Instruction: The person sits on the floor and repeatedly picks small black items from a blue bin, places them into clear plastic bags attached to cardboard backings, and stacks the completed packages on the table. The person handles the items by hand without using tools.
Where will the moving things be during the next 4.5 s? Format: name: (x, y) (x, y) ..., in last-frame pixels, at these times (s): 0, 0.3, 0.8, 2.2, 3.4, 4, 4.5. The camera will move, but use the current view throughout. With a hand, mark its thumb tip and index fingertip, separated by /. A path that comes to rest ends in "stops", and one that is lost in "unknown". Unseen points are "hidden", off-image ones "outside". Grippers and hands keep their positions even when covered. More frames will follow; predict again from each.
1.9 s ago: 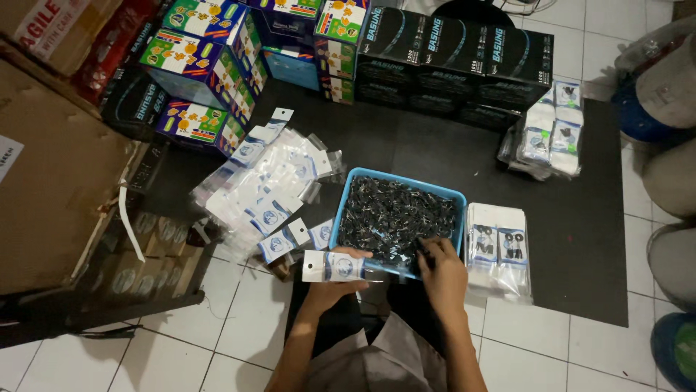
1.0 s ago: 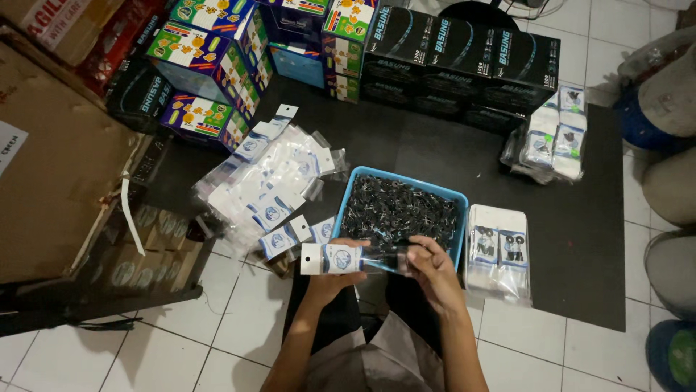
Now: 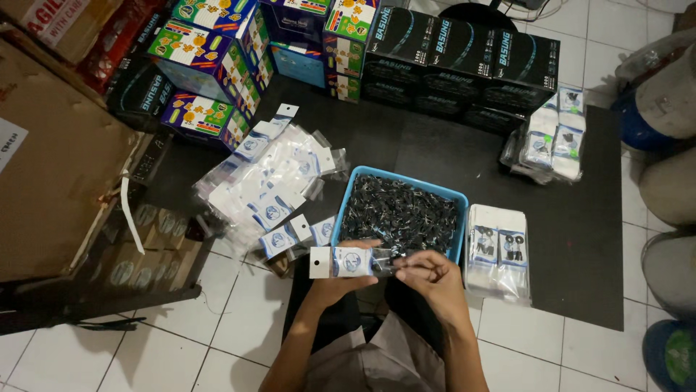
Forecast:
clear plastic bag with white and blue card: (350, 262) (355, 264) (367, 258) (379, 257) (378, 262) (337, 246) (346, 254)
small black ring-shaped part: (382, 262) (379, 265) (374, 265) (380, 260) hidden (341, 252) (349, 260)
left hand: (376, 281)/(373, 247) (379, 279)/(374, 249) (384, 281)/(380, 241) (381, 268)/(378, 274) (379, 266)/(377, 272) (332, 244)/(333, 253) (345, 250)/(344, 267)
right hand: (398, 277)/(401, 265) (399, 276)/(412, 259) (397, 271)/(415, 263) (395, 275)/(407, 250) (383, 279)/(393, 256) (400, 250)/(401, 243) (378, 241)/(382, 239)

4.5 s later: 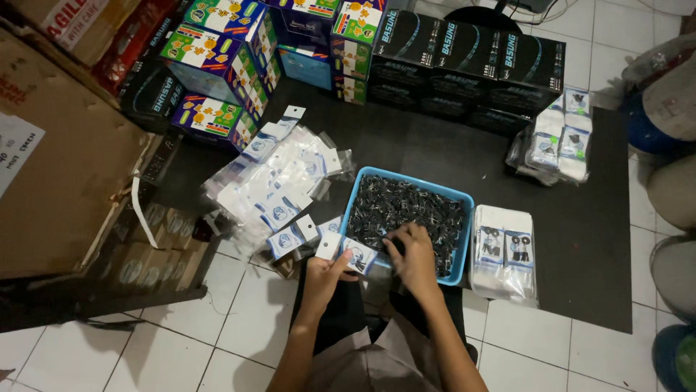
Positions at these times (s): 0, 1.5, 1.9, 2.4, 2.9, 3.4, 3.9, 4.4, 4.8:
clear plastic bag with white and blue card: (353, 255) (380, 250) (372, 246) (370, 241) (374, 241) (374, 245) stops
small black ring-shaped part: (357, 260) (384, 257) (376, 252) (371, 246) (375, 249) (366, 248) (363, 248) (363, 249) (368, 251)
left hand: (353, 250)/(352, 267) (379, 248)/(379, 262) (367, 246)/(368, 259) (363, 239)/(369, 247) (368, 241)/(370, 260) (382, 252)/(367, 279) (381, 250)/(379, 270) (381, 250)/(376, 273) (387, 255)/(384, 268)
right hand: (386, 242)/(389, 240) (415, 257)/(422, 249) (415, 264)/(424, 256) (432, 270)/(438, 262) (421, 268)/(420, 261) (424, 271)/(426, 261) (437, 264)/(441, 256) (431, 264)/(431, 257) (431, 265)/(428, 257)

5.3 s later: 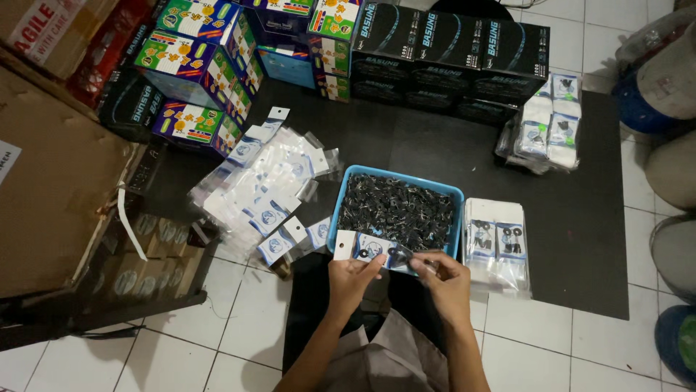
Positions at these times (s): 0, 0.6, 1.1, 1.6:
left hand: (383, 259)/(368, 286) (388, 258)/(376, 284) (390, 263)/(381, 252) (396, 266)/(384, 246)

